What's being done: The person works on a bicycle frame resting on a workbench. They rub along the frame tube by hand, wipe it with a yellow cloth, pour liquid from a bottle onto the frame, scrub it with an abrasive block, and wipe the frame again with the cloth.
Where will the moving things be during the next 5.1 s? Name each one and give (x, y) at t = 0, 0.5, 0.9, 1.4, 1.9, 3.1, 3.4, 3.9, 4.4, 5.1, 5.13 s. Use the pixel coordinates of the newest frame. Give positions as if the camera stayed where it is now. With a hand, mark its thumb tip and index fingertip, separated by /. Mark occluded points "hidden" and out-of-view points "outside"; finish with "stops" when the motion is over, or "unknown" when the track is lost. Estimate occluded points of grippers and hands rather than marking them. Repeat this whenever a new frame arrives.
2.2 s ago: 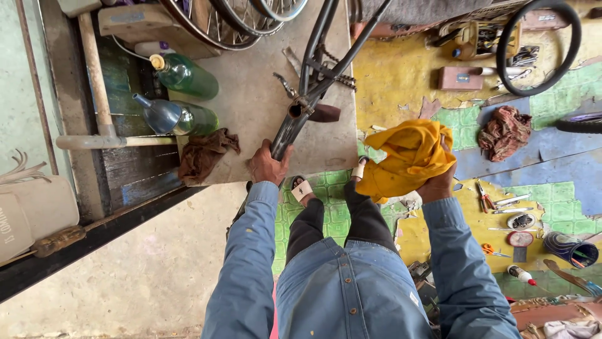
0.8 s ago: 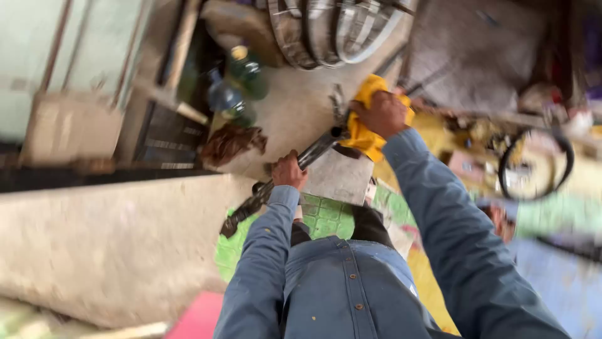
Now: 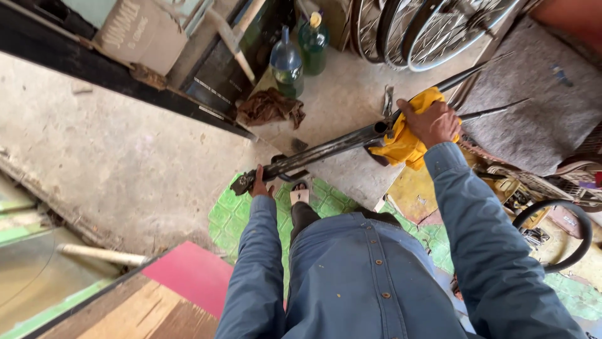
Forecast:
dark metal bicycle frame: (343, 143) (355, 143) (350, 140) (358, 116) (371, 99) (390, 79) (392, 78) (399, 73) stops
yellow cloth: (404, 139) (423, 139) (428, 141) (435, 141) (442, 128) (479, 130) (495, 168) (378, 174) (335, 159) (359, 142) (359, 142)
uncapped green plastic bottle: (289, 81) (289, 81) (289, 81) (289, 81) (289, 81) hidden hidden hidden hidden (292, 94) (292, 94)
left hand: (259, 161)/(256, 165) (260, 164)/(249, 165) (257, 156)/(237, 154) (270, 108)/(255, 103) (286, 92)/(273, 85) (298, 80)/(274, 61) (300, 95)/(257, 66) (284, 128)/(255, 120) (277, 124)/(254, 103) (276, 69)/(289, 65) (275, 69)/(288, 67)
right hand: (401, 104)/(427, 113) (428, 100)/(445, 109) (440, 98)/(445, 104) (459, 98)/(465, 102) (479, 82)/(486, 84) (529, 112)/(517, 106) (550, 159)/(533, 147) (373, 150)/(373, 146) (300, 109)/(313, 92) (290, 109)/(308, 92) (288, 108)/(307, 91)

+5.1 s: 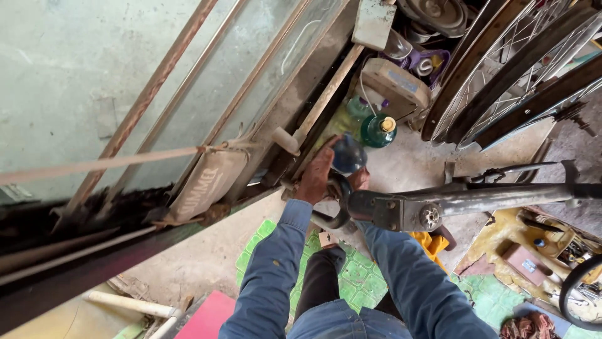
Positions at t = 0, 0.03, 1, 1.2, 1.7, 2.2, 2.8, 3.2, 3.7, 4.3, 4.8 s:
maroon abrasive block: (447, 239) (447, 239) (447, 239) (447, 239) (447, 239) (447, 239) (447, 239) (447, 239) (447, 239) (447, 239) (434, 229)
blue funnel: (347, 155) (347, 155) (347, 155) (347, 155) (356, 117) (387, 121) (392, 123) (385, 128) stops
uncapped green plastic bottle: (340, 169) (340, 168) (348, 147) (347, 146) (342, 149) (343, 146) (348, 118) (351, 118) (361, 129) stops
left hand: (328, 150)/(338, 139) (326, 149)/(336, 140) (331, 140)/(338, 135) (330, 140)/(338, 135) (329, 145)/(337, 133) (342, 169)/(333, 127) (351, 139)/(334, 100) (348, 143)/(328, 99) (312, 154)/(306, 134) (383, 267)/(367, 243) (395, 266)/(385, 249)
right hand: (333, 175)/(352, 156) (331, 175)/(351, 156) (354, 166)/(372, 152) (353, 161)/(367, 139) (351, 149)/(352, 134) (384, 144)/(406, 130) (399, 146)/(412, 129) (391, 151)/(396, 140) (395, 243)/(412, 223) (429, 248)/(428, 238) (417, 226)/(430, 216)

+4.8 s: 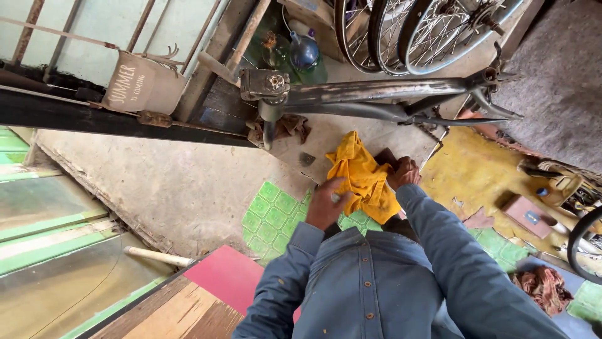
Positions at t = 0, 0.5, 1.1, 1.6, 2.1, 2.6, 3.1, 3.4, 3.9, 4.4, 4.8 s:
dark metal bicycle frame: (372, 96) (370, 96) (371, 95) (362, 94) (346, 89) (350, 90) (350, 90) (350, 91) (345, 91) (350, 86) (355, 91)
maroon abrasive block: (387, 159) (398, 159) (398, 156) (352, 147) (295, 118) (297, 123) (305, 116) (307, 116) (325, 116) (320, 149) (308, 164)
left hand: (349, 194)/(342, 180) (289, 121)/(254, 95) (288, 117)/(270, 94) (286, 117)/(288, 97) (286, 107)/(285, 100) (287, 101)/(292, 98) (285, 109)/(289, 94) (286, 107)/(290, 97) (288, 108)/(291, 91) (287, 101)/(294, 86) (290, 100)/(300, 101)
right hand: (385, 166)/(398, 156) (393, 164)/(407, 155) (394, 158)/(410, 151) (352, 155)/(357, 149) (296, 110)/(298, 111) (301, 106)/(301, 112) (305, 111)/(303, 114) (308, 111)/(307, 115) (310, 111)/(308, 117) (324, 141)/(314, 146) (313, 153)/(299, 167)

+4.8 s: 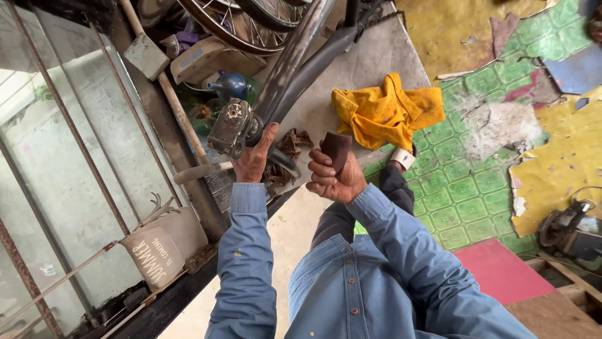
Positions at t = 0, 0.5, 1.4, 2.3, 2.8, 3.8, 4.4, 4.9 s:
dark metal bicycle frame: (296, 64) (306, 47) (302, 55) (302, 74) (301, 68) (316, 52) (315, 47) (330, 14)
yellow cloth: (386, 113) (386, 113) (386, 113) (386, 113) (386, 113) (372, 115) (356, 108) (291, 68)
maroon abrasive block: (335, 151) (344, 157) (426, 125) (436, 78) (434, 60) (337, 68) stops
left hand: (269, 134)/(275, 124) (282, 132)/(250, 129) (279, 152)/(260, 145) (283, 163)/(246, 170) (283, 157)/(247, 163) (291, 152)/(245, 161) (281, 145)/(241, 146) (275, 134)/(256, 129)
right hand: (327, 141)/(332, 162) (356, 158)/(352, 153) (419, 131)/(417, 131) (428, 100)/(426, 94) (423, 81)/(421, 76) (374, 123)/(367, 93) (369, 102)/(360, 92) (315, 92)/(299, 66)

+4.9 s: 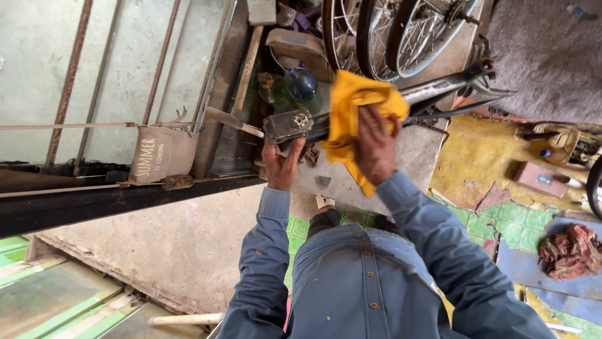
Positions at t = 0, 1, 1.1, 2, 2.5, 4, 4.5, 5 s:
dark metal bicycle frame: (406, 99) (385, 109) (384, 106) (385, 104) (385, 102) (390, 108) stops
yellow cloth: (356, 115) (362, 178) stops
maroon abrasive block: (381, 136) (381, 136) (381, 136) (380, 162) (284, 127) (273, 118) (280, 134) (273, 118)
left hand: (301, 139)/(291, 123) (267, 119)/(279, 123) (264, 122)/(282, 123) (279, 122)/(301, 120) (309, 136)/(295, 110) (302, 147)/(294, 115) stops
right hand: (351, 135)/(358, 110) (395, 153)/(400, 137) (391, 144)/(397, 133) (384, 172)/(386, 158) (306, 144)/(298, 124) (295, 151)/(294, 125) stops

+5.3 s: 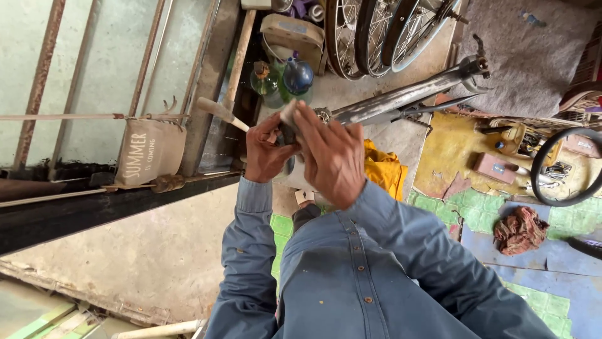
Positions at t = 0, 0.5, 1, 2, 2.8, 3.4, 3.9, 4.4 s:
maroon abrasive block: (291, 114) (296, 128) (293, 123) (299, 117) (333, 110) (336, 114) (337, 113) (297, 117)
left hand: (304, 143)/(296, 110) (304, 142)/(294, 108) (304, 139)/(296, 107) (305, 141)/(294, 108) outside/(406, 325) unknown
right hand: (306, 149)/(303, 122) (305, 145)/(304, 117) (308, 151)/(302, 123) (319, 139)/(309, 118) (339, 121)/(336, 104) (339, 123)/(334, 106) (340, 125)/(334, 109) (327, 137)/(315, 114)

